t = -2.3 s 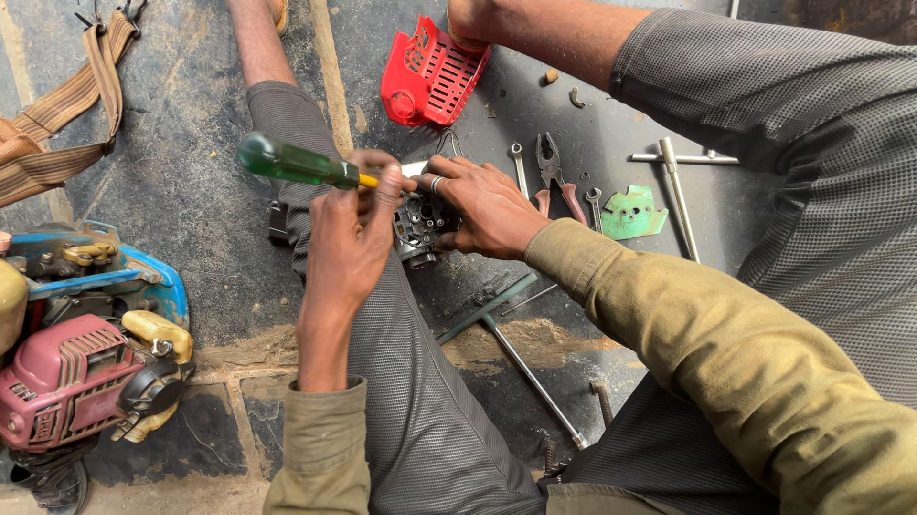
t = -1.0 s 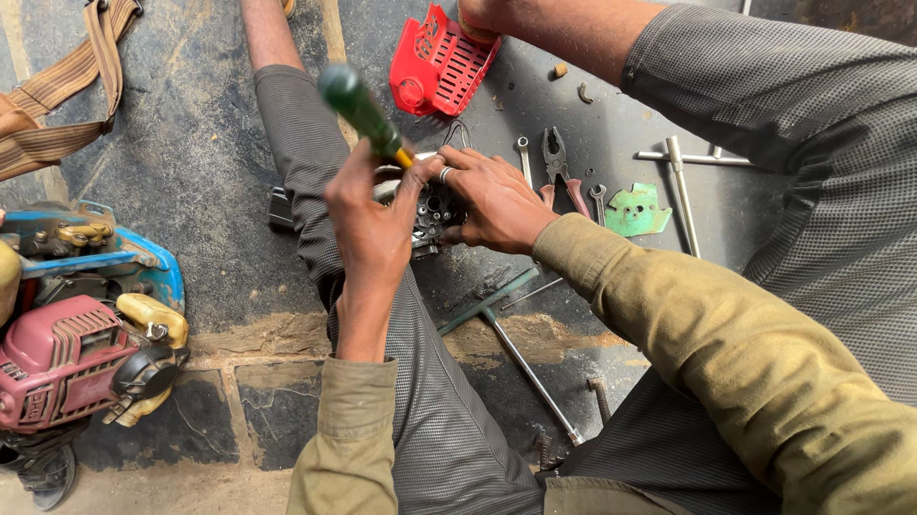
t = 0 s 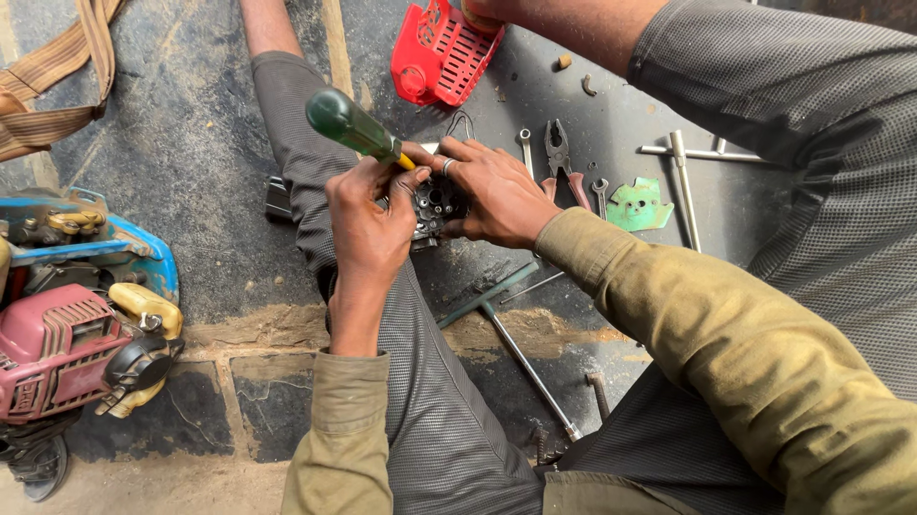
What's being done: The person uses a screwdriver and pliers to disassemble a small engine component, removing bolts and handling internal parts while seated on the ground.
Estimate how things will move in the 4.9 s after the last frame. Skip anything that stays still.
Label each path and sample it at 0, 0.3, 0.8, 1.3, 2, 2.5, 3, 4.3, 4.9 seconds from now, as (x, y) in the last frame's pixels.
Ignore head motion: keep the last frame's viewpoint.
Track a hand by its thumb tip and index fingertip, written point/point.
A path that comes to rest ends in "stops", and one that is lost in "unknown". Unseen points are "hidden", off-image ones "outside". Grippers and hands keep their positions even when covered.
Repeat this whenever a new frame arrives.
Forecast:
green-handled screwdriver with yellow shaft: (384, 147) (382, 123) (373, 134) (368, 122) (369, 162) (394, 144) (373, 144) (333, 196) (310, 204)
small white and silver engine block: (427, 205) (428, 209) (428, 206) (424, 205) (429, 204) (427, 204) (426, 203) (411, 193) (410, 194)
left hand: (418, 164)/(426, 150) (432, 152)/(414, 151) (417, 162)/(415, 151) (415, 161)/(416, 142) (428, 169)/(431, 150) (421, 172)/(420, 149) (420, 164)/(418, 145) (399, 207)/(399, 196) (389, 208)/(382, 197)
right hand: (448, 238)/(447, 183) (448, 239)/(441, 180) (451, 239)/(439, 173) (447, 242)/(424, 163) (447, 239)/(439, 178) (448, 240)/(439, 175) (446, 238)/(431, 166) stops

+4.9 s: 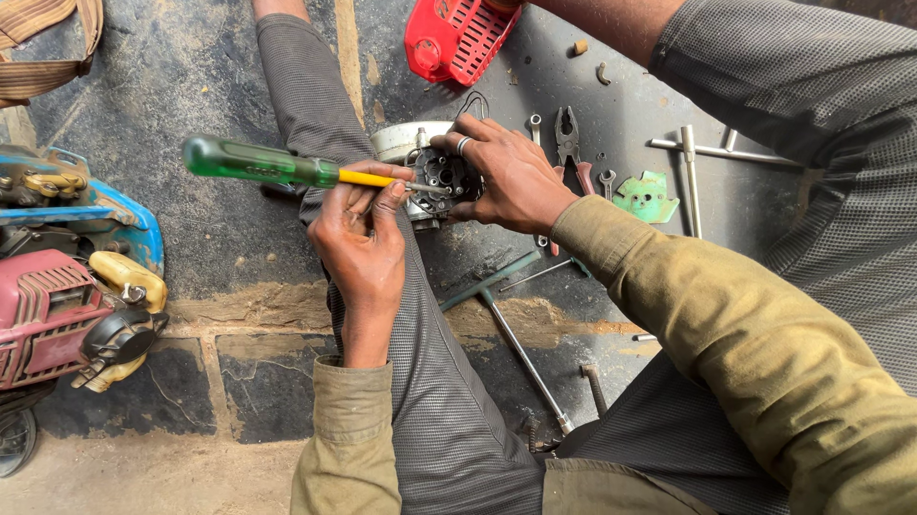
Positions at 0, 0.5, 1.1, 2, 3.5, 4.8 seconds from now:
green-handled screwdriver with yellow shaft: (318, 173) (380, 213) (342, 199) (396, 151) (385, 174) (253, 132)
left hand: (401, 182)/(395, 170) (424, 191)/(430, 180) (409, 192)/(412, 187) (450, 173)/(424, 162) (444, 181)/(442, 158) (349, 121)/(350, 142)

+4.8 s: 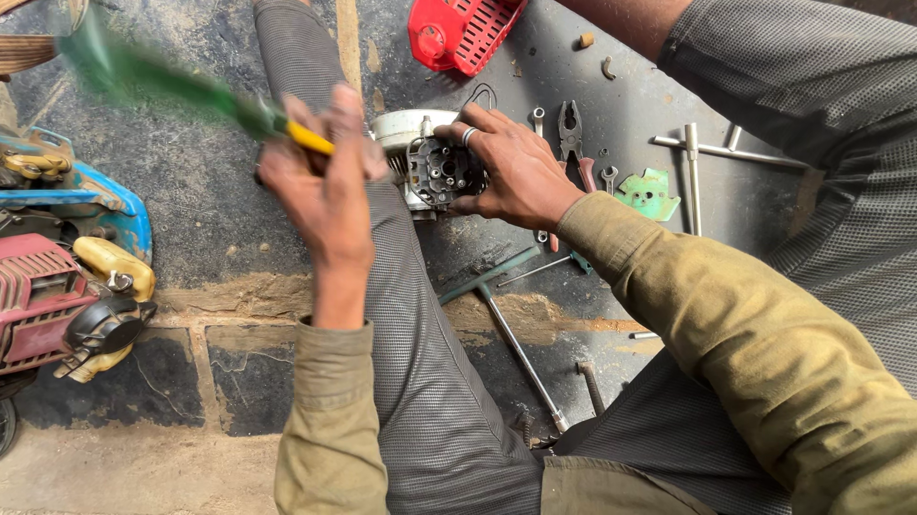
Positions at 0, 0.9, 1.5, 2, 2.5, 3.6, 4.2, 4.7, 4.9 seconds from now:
green-handled screwdriver with yellow shaft: (251, 114) (404, 83) (404, 83) (404, 83) (406, 88) (425, 88) (445, 40) (573, 13) (545, 18)
black carburetor and air filter base: (444, 170) (445, 176) (445, 179) (447, 182) (450, 183) (457, 176) (457, 176) (457, 139) (458, 144)
small white and silver engine block: (421, 162) (440, 161) (441, 161) (443, 163) (443, 165) (452, 171) (453, 166) (443, 160) (445, 157)
left hand: (349, 106)/(349, 128) (406, 130)/(394, 113) (410, 134)/(405, 113) (412, 134)/(407, 112) (415, 135)/(408, 114) (423, 138)/(420, 114) (431, 127)/(420, 102) (437, 137)/(433, 111) (438, 139)/(436, 115)
right hand: (458, 215)/(444, 130) (464, 215)/(438, 130) (474, 213)/(439, 132) (484, 221)/(442, 135) (489, 215)/(448, 137) (489, 190)/(482, 103) (434, 4)/outside outside (604, 6)/outside

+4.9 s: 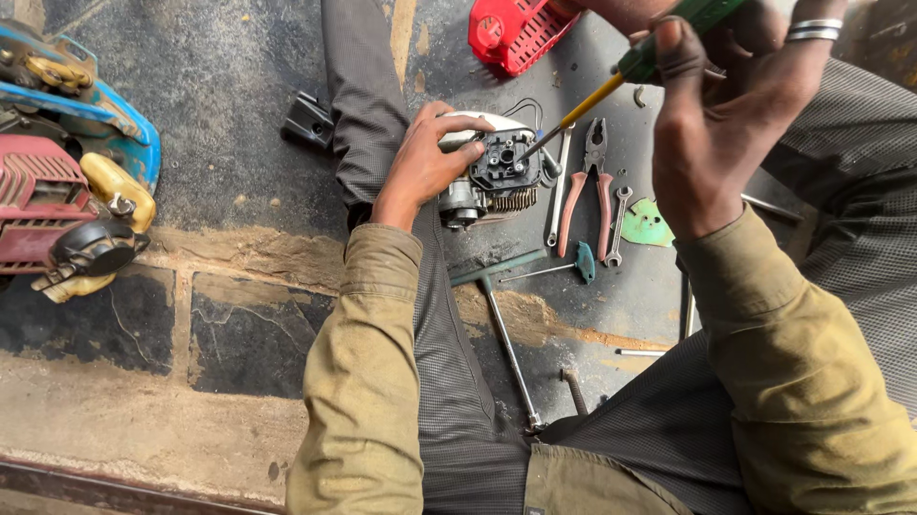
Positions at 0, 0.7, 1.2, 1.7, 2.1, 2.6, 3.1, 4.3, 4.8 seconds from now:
green-handled screwdriver with yellow shaft: (633, 67) (588, 89) (580, 90) (564, 99) (550, 102) (537, 125) (546, 136) (527, 133) (520, 132)
black carburetor and air filter base: (506, 159) (497, 173) (496, 173) (496, 171) (495, 175) (498, 169) stops
right hand: (683, 70)/outside (631, 85)/(740, 7) (618, 90)/(725, 9) (591, 85)/(690, 9) (570, 80)/(603, 34) (544, 109)/(580, 54) (569, 114)/(603, 65) (538, 103)/(565, 61) (532, 98)/(552, 59)

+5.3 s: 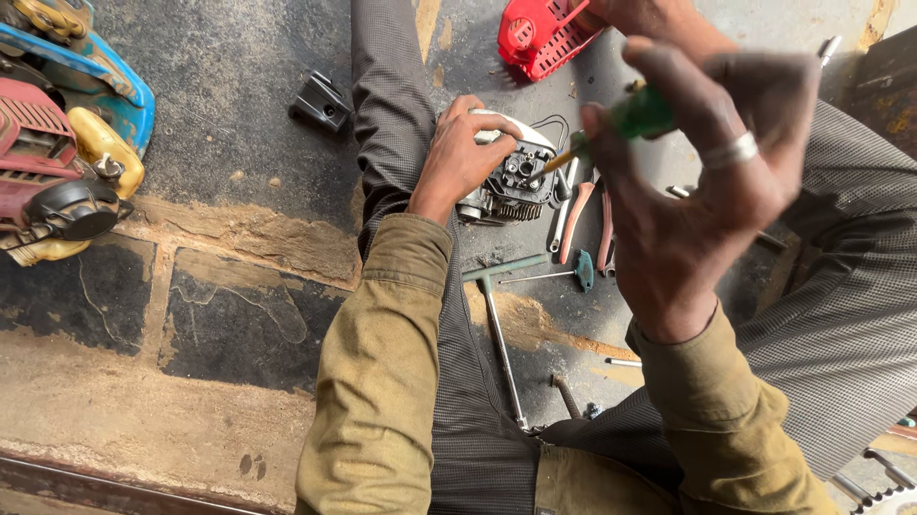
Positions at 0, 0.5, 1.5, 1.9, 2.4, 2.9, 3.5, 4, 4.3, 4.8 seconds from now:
green-handled screwdriver with yellow shaft: (595, 140) hidden hidden hidden (567, 241) (575, 251) stops
black carburetor and air filter base: (524, 170) hidden hidden (492, 194) (514, 175) (504, 177) (503, 181) (609, 129) (649, 150) (659, 137)
small white and silver engine block: (502, 169) (460, 179) (463, 187) (465, 190) (498, 171) (481, 170) (484, 172) (506, 170) (505, 169) (511, 162)
left hand: (511, 145)/(514, 136) (469, 159)/(466, 137) (431, 162)/(441, 142) (458, 164)/(465, 149) (494, 146)/(504, 138) (494, 137)/(496, 116) (486, 118)/(491, 117) (509, 207)/(506, 119) (463, 176)/(507, 105) (484, 205)/(502, 107)
right hand: (606, 118)/(648, 64) (580, 153)/(649, 83) (579, 138)/(602, 93) (707, 129)/(753, 79) (569, 206)/(578, 159) (496, 221)/(506, 115) (499, 225)/(507, 131) (583, 173)/(625, 96) (617, 170)/(665, 139) (637, 154)/(685, 133)

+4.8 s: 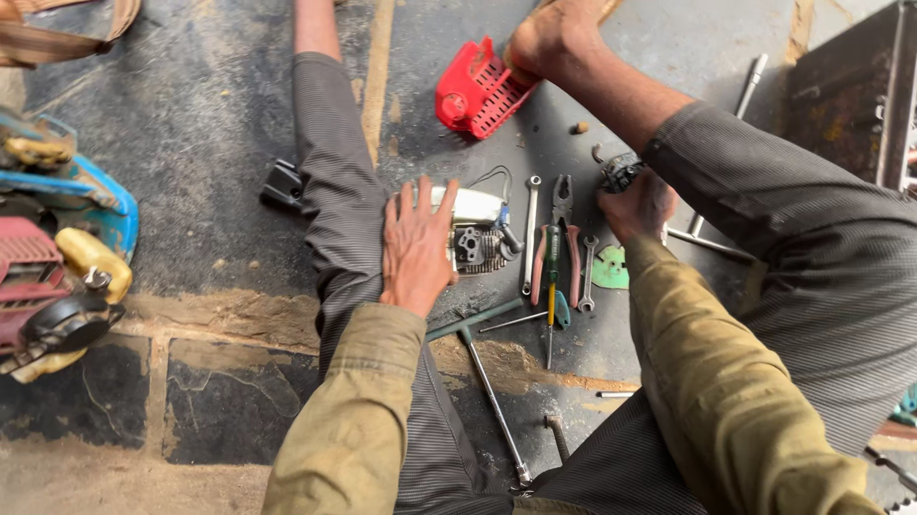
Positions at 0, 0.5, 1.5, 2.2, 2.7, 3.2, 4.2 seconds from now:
black carburetor and air filter base: (619, 173) (618, 183) (633, 212) stops
small white and silver engine block: (468, 229) (468, 235) (446, 241) (456, 265) (460, 258) (474, 260) (444, 259)
left hand: (449, 274)/(449, 181) (431, 253)/(450, 184) (439, 280)/(420, 197) (432, 316)/(451, 209) (398, 282)/(456, 209) (446, 310)/(471, 219) (471, 314)/(412, 226)
right hand: (600, 193)/(644, 165) (582, 203)/(647, 170) (505, 185)/(528, 146) (613, 137)/(628, 141) (869, 436)/(876, 456) outside outside

